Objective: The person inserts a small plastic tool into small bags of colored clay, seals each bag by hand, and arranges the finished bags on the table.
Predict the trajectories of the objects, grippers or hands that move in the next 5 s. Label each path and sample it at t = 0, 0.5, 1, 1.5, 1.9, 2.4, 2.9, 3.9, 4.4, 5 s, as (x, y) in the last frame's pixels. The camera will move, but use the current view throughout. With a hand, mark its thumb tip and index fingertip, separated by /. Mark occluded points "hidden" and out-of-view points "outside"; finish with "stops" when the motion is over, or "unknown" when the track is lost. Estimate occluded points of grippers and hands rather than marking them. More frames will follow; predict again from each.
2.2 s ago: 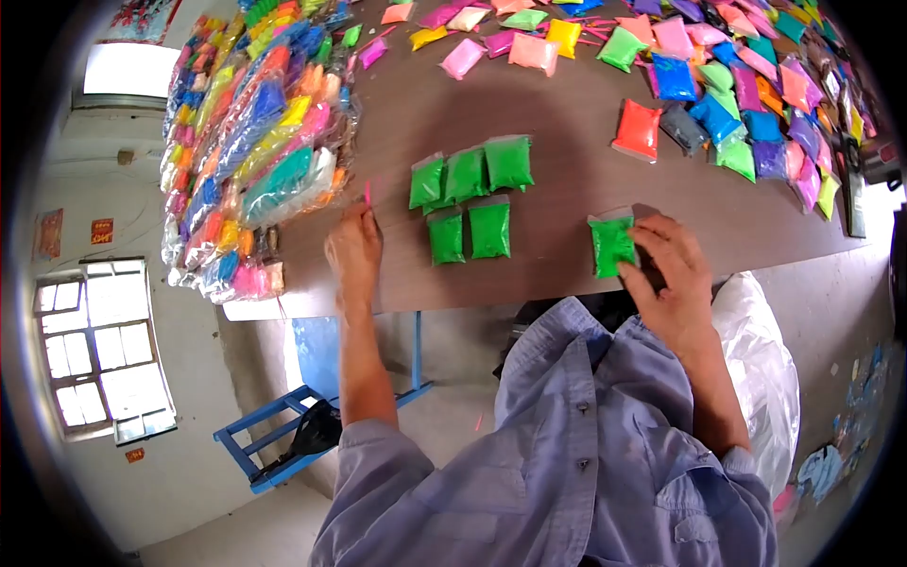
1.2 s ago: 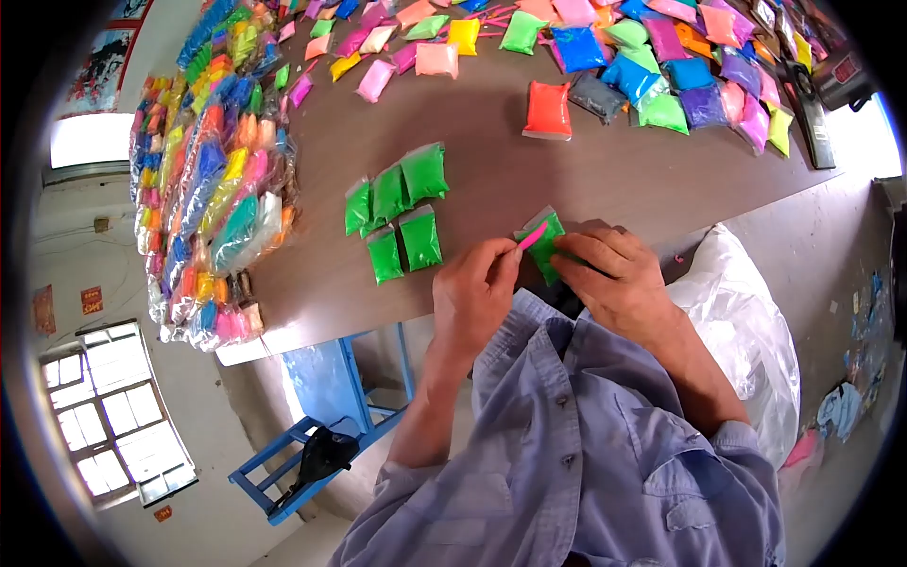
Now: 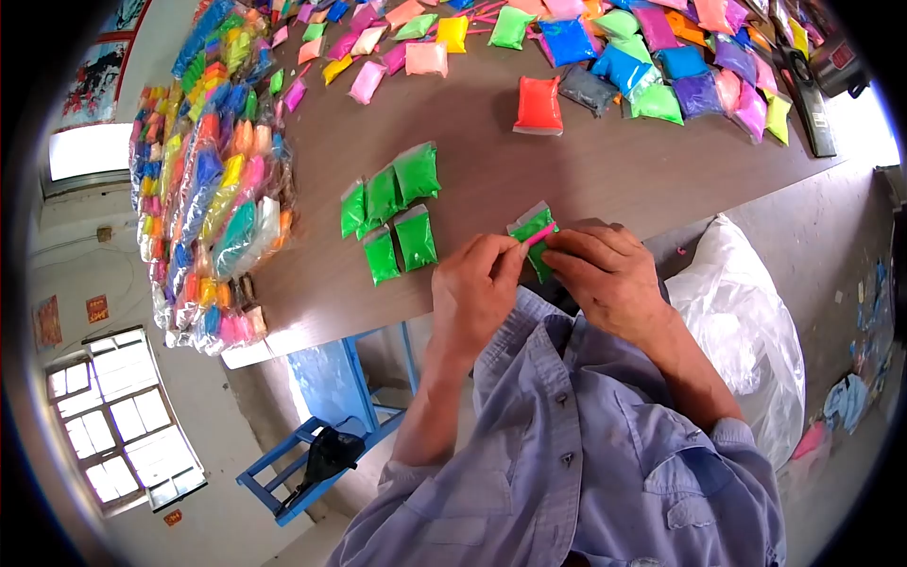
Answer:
green clay bag: (537, 241) (536, 240) (540, 240) (545, 238) (545, 234) (545, 235) (551, 234) (568, 227) stops
pink plastic tool: (539, 235) (535, 237) (517, 230) (511, 228) (502, 219) (505, 221) (509, 230) (557, 218) (529, 214) (553, 232)
left hand: (521, 248)/(513, 248) (519, 254)/(511, 254) (503, 250)/(496, 253) (501, 250)/(492, 251) (494, 241)/(486, 244) (500, 242)/(493, 248) (497, 251)/(489, 254) (539, 236)/(534, 239) (515, 232)/(510, 238) (534, 243)/(527, 248)
right hand: (570, 273)/(555, 255) (566, 269)/(552, 255) (567, 269)/(559, 252) (564, 266)/(559, 250) (564, 257)/(559, 247) (562, 260)/(558, 247) (570, 258)/(566, 245) (578, 238)/(586, 219) (581, 236)/(589, 230) (581, 234)/(585, 224)

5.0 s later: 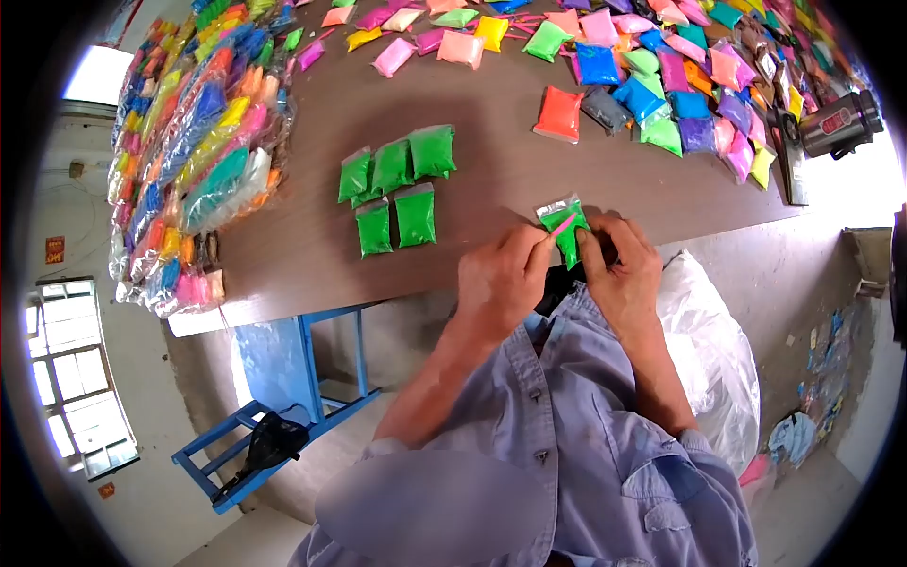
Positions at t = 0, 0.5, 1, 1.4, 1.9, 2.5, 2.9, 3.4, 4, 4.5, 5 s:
green clay bag: (564, 231) (564, 230) (476, 212) (458, 211) (448, 209) stops
pink plastic tool: (561, 227) (311, 213) (301, 218) (304, 219) (303, 221) (520, 96) (634, 82) (614, 101) (614, 93) (636, 95) (646, 207)
green clay bag: hidden hidden hidden hidden hidden hidden hidden outside outside outside (603, 201)
left hand: (541, 235)/(534, 238) (308, 230)/(310, 235) (298, 232)/(297, 239) (300, 233)/(299, 239) (300, 233)/(299, 237) (491, 107)/(484, 106) outside outside outside outside (587, 188)/(588, 158)
right hand: (586, 233)/(591, 224) (580, 255)/(581, 227) (481, 242)/(467, 215) (464, 235)/(447, 207) (466, 225)/(456, 196) (561, 118)/(537, 110) (654, 67)/(619, 66) (613, 94)/(593, 94) (616, 82)/(601, 94) (645, 75)/(618, 91) (618, 202)/(605, 197)

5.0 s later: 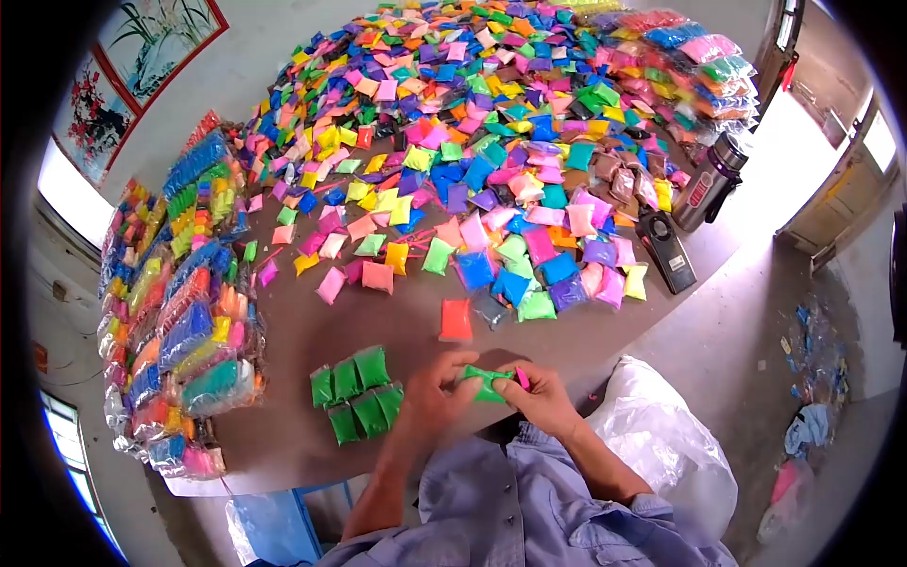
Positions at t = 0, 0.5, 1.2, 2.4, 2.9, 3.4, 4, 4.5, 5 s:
pink plastic tool: (522, 377) (507, 401) (493, 380) (490, 375) (491, 379) (491, 380) (484, 378) (489, 376) (494, 377)
green clay bag: (488, 384) (475, 416) (464, 390) (459, 383) (461, 392) (469, 397) (457, 385) (459, 374) (461, 373)
left hand: (473, 381)/(471, 358) (473, 408)/(471, 405) (465, 394)/(466, 390) (474, 400)/(470, 394) (464, 392)/(463, 388) (455, 392)/(459, 397) (460, 392)/(462, 386) (462, 388)/(464, 393) (463, 392)/(462, 402)
right hand: (498, 382)/(491, 379) (483, 405)/(481, 406) (469, 381)/(466, 387) (473, 376)/(467, 387) (469, 384)/(469, 386) (470, 385)/(475, 389) (471, 381)/(476, 387) (477, 378)/(483, 384) (476, 378)/(473, 374)

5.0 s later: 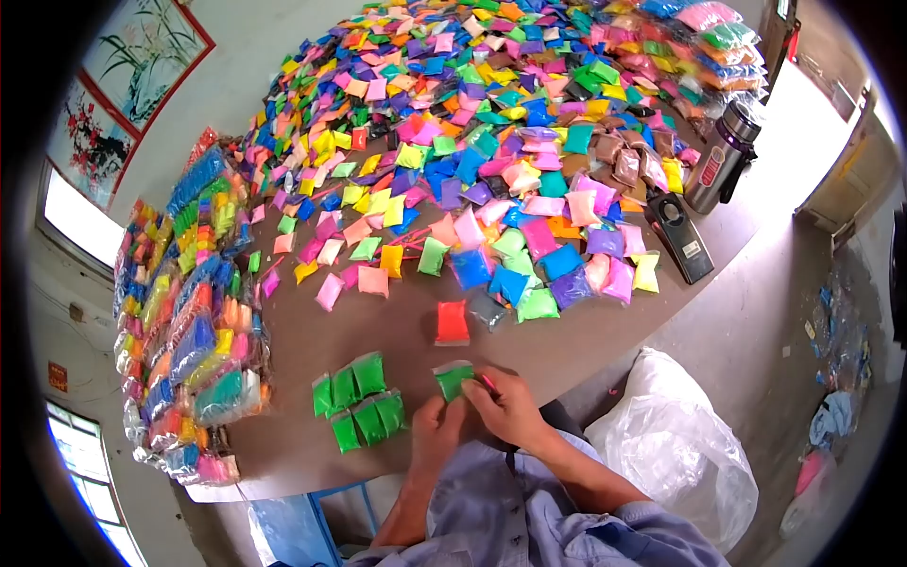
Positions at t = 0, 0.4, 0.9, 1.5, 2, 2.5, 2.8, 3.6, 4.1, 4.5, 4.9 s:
pink plastic tool: (489, 384) (497, 380) (494, 387) (495, 389) (504, 385) (500, 388) (499, 388) (533, 381) (508, 416) (454, 394) (449, 388)
green clay bag: (455, 380) (464, 385) (459, 403) (458, 411) (466, 395) (463, 386) (460, 386) (462, 384) (462, 384) (465, 383) (469, 383)
left hand: (459, 400)/(459, 410) (463, 403)/(465, 410) (457, 406)/(453, 412) (451, 402)/(454, 401) (463, 402)/(463, 409) (465, 404)/(463, 411) (461, 402)/(461, 401) (459, 411)/(452, 402) (484, 443)/(485, 433) (449, 419)/(446, 405) (444, 406)/(442, 398)
right hand: (469, 386)/(467, 381) (471, 379)/(474, 392) (467, 387)/(466, 395) (467, 390)/(470, 399) (472, 388)/(474, 392) (467, 387)/(472, 386) (467, 390)/(467, 387) (503, 371)/(509, 355) (485, 406)/(466, 394) (481, 416)/(479, 397) (475, 415)/(471, 396)

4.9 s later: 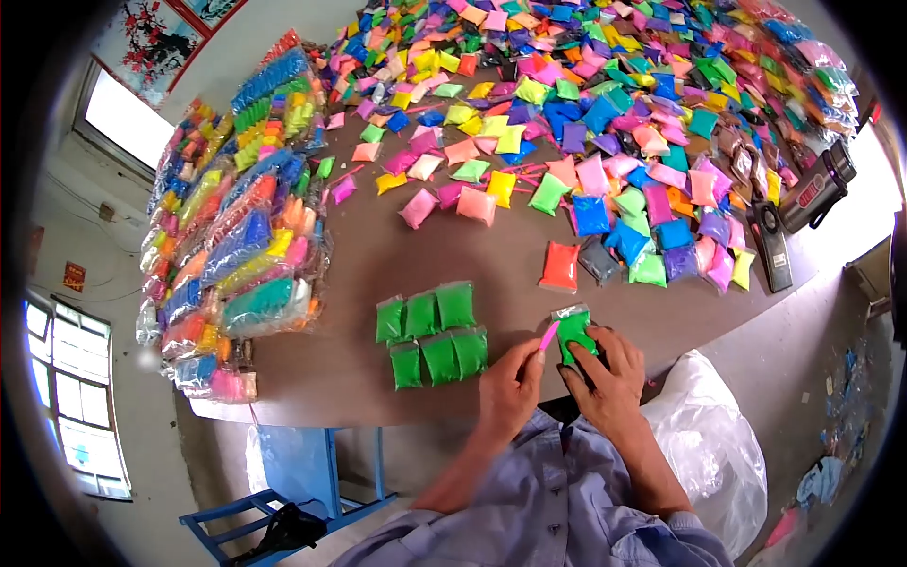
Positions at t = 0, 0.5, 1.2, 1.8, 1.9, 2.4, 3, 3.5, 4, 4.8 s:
pink plastic tool: (548, 336) (555, 331) (588, 346) (599, 340) (598, 324) (602, 331) (581, 319) (575, 325) (577, 324) (594, 337)
green clay bag: (574, 335) (587, 334) (592, 346) stops
left hand: (539, 355)/(537, 346) (550, 353)/(545, 344) (575, 357)/(575, 351) (586, 349)/(586, 346) (584, 334)/(581, 332) (586, 339)/(587, 337) (571, 327)/(568, 326) (566, 330)/(562, 330) (565, 333)/(563, 333) (581, 345)/(580, 345)
right hand: (569, 371)/(575, 349) (590, 369)/(593, 352) (595, 375)/(599, 362) stops

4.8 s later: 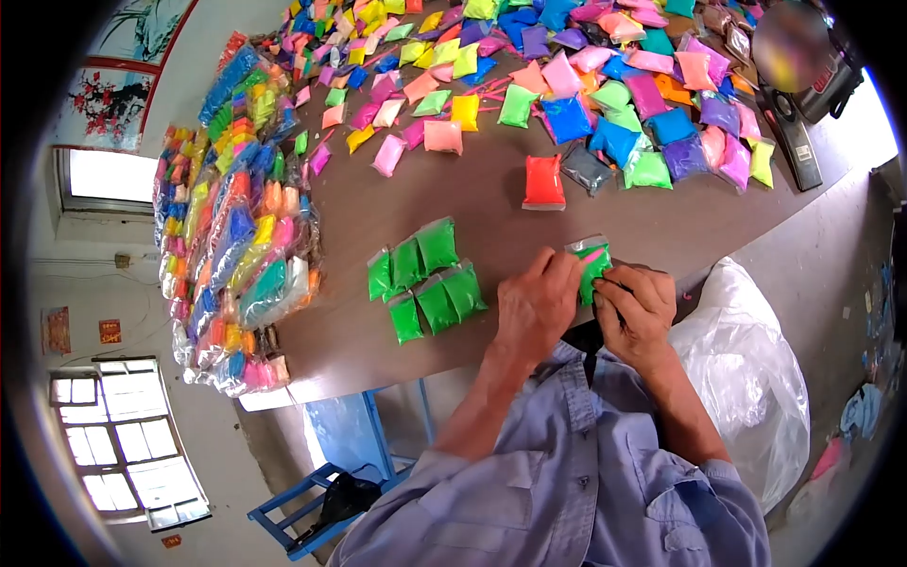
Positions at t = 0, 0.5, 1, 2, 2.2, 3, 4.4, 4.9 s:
pink plastic tool: (591, 258) (579, 259) (564, 259) (566, 261) (567, 261) (564, 264) (560, 248) (573, 255)
green clay bag: (591, 268) (592, 266) (590, 271) (586, 276) (583, 271) (583, 266) (585, 245) (572, 245)
left hand: (578, 269)/(576, 269) (568, 268)/(564, 271) (554, 269)/(549, 271) (557, 271)/(551, 272) (559, 274)/(553, 281) (552, 279)/(550, 281) (542, 262)/(541, 261) (563, 271)/(559, 272)
right hand: (603, 295)/(603, 286) (600, 293)/(600, 281) (611, 283)/(592, 262) (601, 295)/(608, 269) (597, 296)/(608, 272) (597, 288)/(610, 270) (609, 279)/(615, 269) (592, 288)/(595, 272)

